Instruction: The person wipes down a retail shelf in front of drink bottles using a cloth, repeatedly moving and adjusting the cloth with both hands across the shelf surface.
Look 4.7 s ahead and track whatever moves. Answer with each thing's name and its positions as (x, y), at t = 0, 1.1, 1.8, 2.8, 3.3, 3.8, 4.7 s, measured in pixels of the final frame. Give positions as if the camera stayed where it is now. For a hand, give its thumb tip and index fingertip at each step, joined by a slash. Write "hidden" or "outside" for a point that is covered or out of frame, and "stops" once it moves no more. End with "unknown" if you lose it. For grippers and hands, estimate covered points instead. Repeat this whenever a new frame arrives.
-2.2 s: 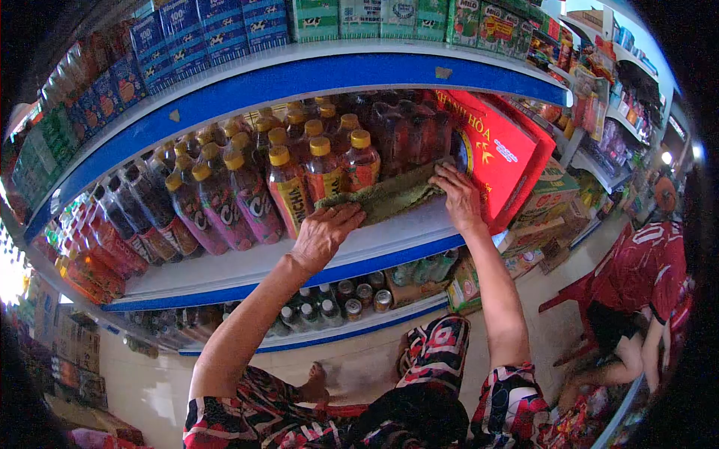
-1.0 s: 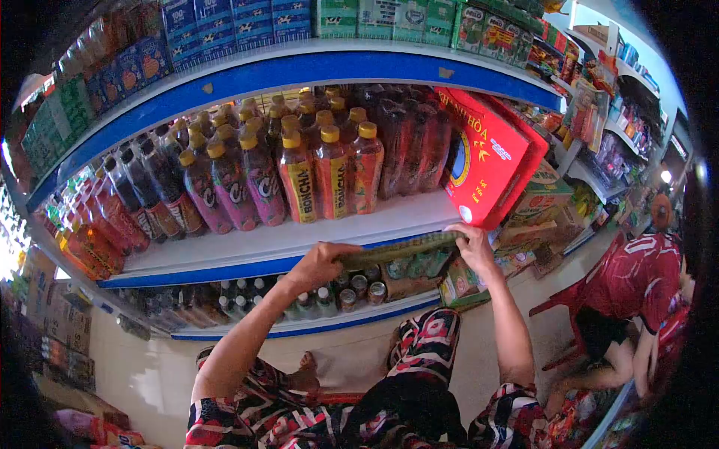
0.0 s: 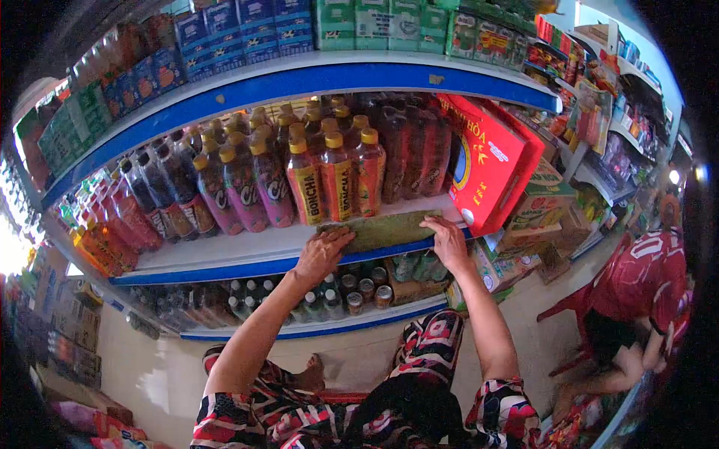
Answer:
olive green cloth: (384, 231) (283, 138) (281, 140) (266, 143) (260, 139) (237, 141) (230, 152)
left hand: (342, 257)/(351, 234) (226, 159)/(245, 134) (209, 140)/(210, 125) (242, 160)/(247, 133) (232, 153)/(240, 130) (209, 157)/(214, 136) (209, 170)/(212, 149)
right hand: (437, 233)/(423, 223) (364, 138)/(343, 122) (363, 116)/(359, 98) (321, 148)/(295, 126) (309, 144)/(296, 122) (281, 144)/(264, 122) (293, 158)/(268, 138)

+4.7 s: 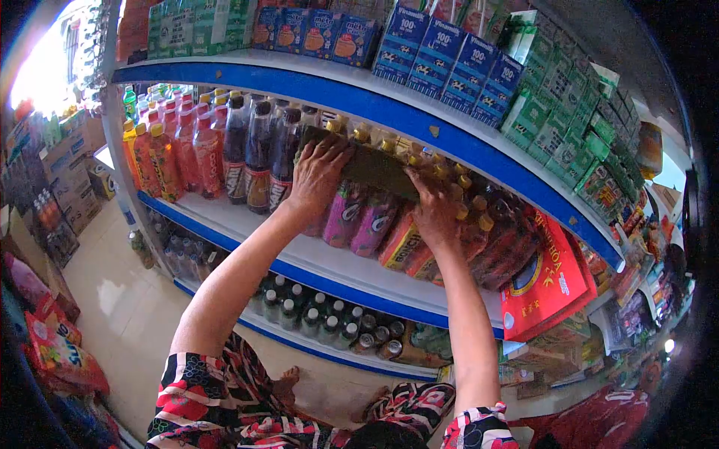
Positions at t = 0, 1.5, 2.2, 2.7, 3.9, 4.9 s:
olive green cloth: (365, 164) (455, 216) (497, 217) (495, 227) (446, 301) (448, 298)
left hand: (336, 168)/(350, 149) (419, 216)/(438, 204) (476, 228)/(485, 208) (467, 241)/(486, 223) (390, 335)/(410, 318) (336, 412)/(346, 413)
right hand: (420, 207)/(408, 175) (507, 251)/(494, 222) (527, 243)/(528, 214) (523, 247)/(532, 223) (443, 323)/(449, 303) (446, 312)/(451, 294)

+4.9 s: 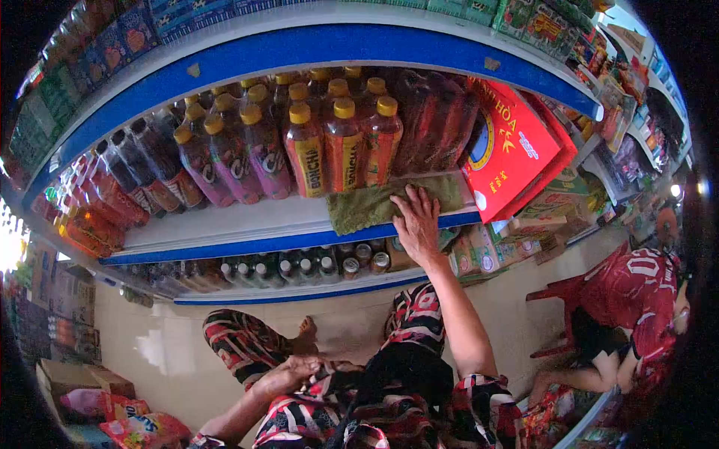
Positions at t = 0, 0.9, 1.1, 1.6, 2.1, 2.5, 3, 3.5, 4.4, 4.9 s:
olive green cloth: (393, 202) (393, 204) (393, 205) (395, 205) (396, 205) (410, 203) (409, 202) (409, 202) (397, 204) (392, 204)
left hand: (319, 369)/(331, 364) (329, 378)/(347, 369) (338, 367)/(346, 357) (346, 367)/(348, 360) (330, 369)/(333, 364) (317, 370)/(320, 366) (327, 364)/(331, 360) (316, 358)/(321, 354) (389, 264)/(390, 222) (377, 236)/(376, 204)

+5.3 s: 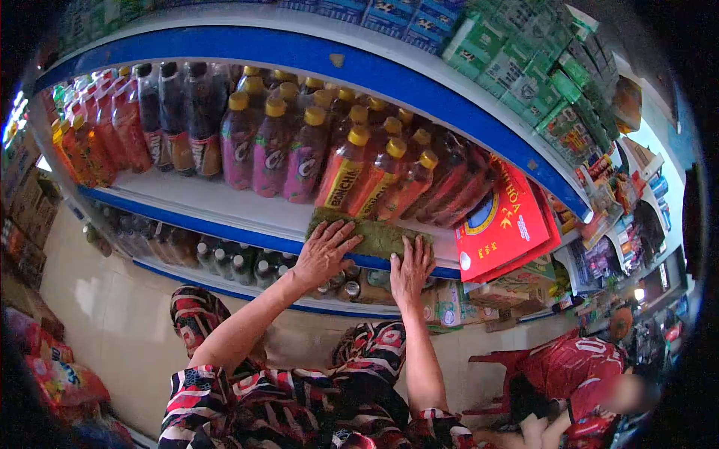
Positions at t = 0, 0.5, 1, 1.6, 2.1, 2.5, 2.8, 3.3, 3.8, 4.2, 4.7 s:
olive green cloth: (372, 238) (326, 230) (289, 224) (277, 236) (281, 232) (279, 228) (277, 229) (275, 225) (280, 223) (284, 224) (261, 214)
left hand: (351, 263)/(361, 235) (309, 252)/(314, 227) (262, 246)/(268, 213) (225, 234)/(233, 215) (223, 214)/(219, 197) (223, 199)/(214, 189) (218, 211)/(212, 201) (227, 199)/(219, 197) (225, 186)/(214, 180) (269, 233)/(266, 209) (246, 221)/(243, 202)
right hand: (396, 257)/(408, 239) (355, 259)/(369, 234) (344, 262)/(334, 235) (339, 270)/(330, 255) (351, 245)/(349, 232) (349, 225)/(347, 218) (350, 222)/(353, 215) (316, 256)/(317, 229) (313, 263)/(311, 233) (311, 265)/(308, 234) (292, 250)/(288, 222)

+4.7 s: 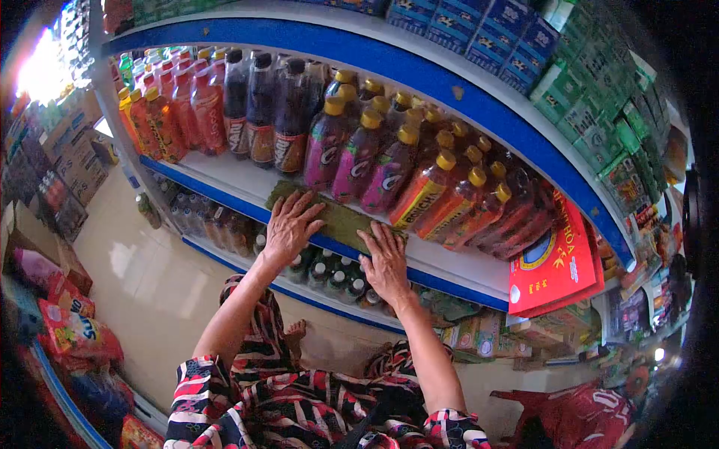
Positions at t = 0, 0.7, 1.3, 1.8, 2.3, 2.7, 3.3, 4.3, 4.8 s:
olive green cloth: (337, 219) (264, 192) (255, 181) (266, 196) (303, 211) (320, 212) (336, 218) (343, 215) (347, 220)
left hand: (321, 223)/(320, 204) (245, 186)/(234, 165) (236, 179)/(225, 159) (241, 191)/(233, 168) (277, 207)/(265, 183) (295, 207)/(283, 183) (325, 226)/(319, 201) (332, 227)/(330, 205) (329, 229)/(330, 206)
right hand: (361, 258)/(363, 231) (288, 232)/(284, 202) (279, 216)/(271, 192) (292, 226)/(282, 207) (335, 241)/(325, 224) (353, 238)/(344, 222) (344, 242)/(346, 222) (345, 239)/(351, 220) (354, 249)/(360, 228)

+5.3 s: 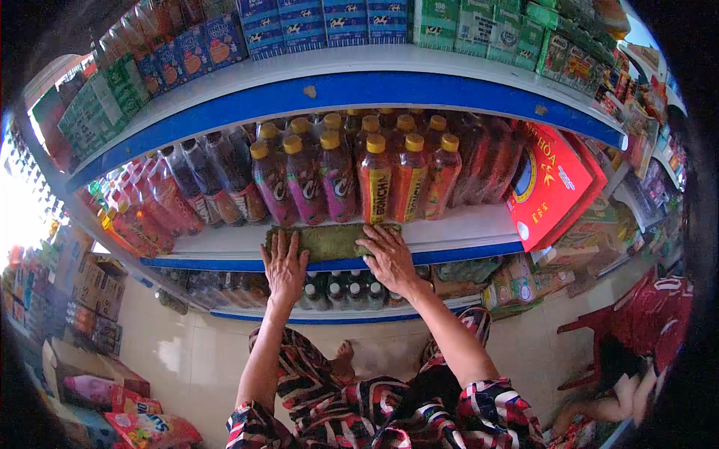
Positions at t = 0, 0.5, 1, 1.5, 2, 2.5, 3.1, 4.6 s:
olive green cloth: (333, 242) (344, 238) (352, 242) (362, 237) (370, 241) stops
left hand: (305, 252)/(293, 233) (339, 256)/(330, 235) (322, 253)/(311, 232) (357, 257)/(348, 237) (339, 252)/(330, 234) (343, 255)/(338, 233) (372, 261)/(369, 238) (320, 224)/(315, 218)
right hand: (364, 259)/(360, 238) (352, 260)/(355, 237) (389, 258)/(383, 241) (366, 260)/(372, 232) (410, 255)/(405, 240) (391, 262)/(402, 236) (380, 262)/(387, 232) (400, 261)/(398, 240)

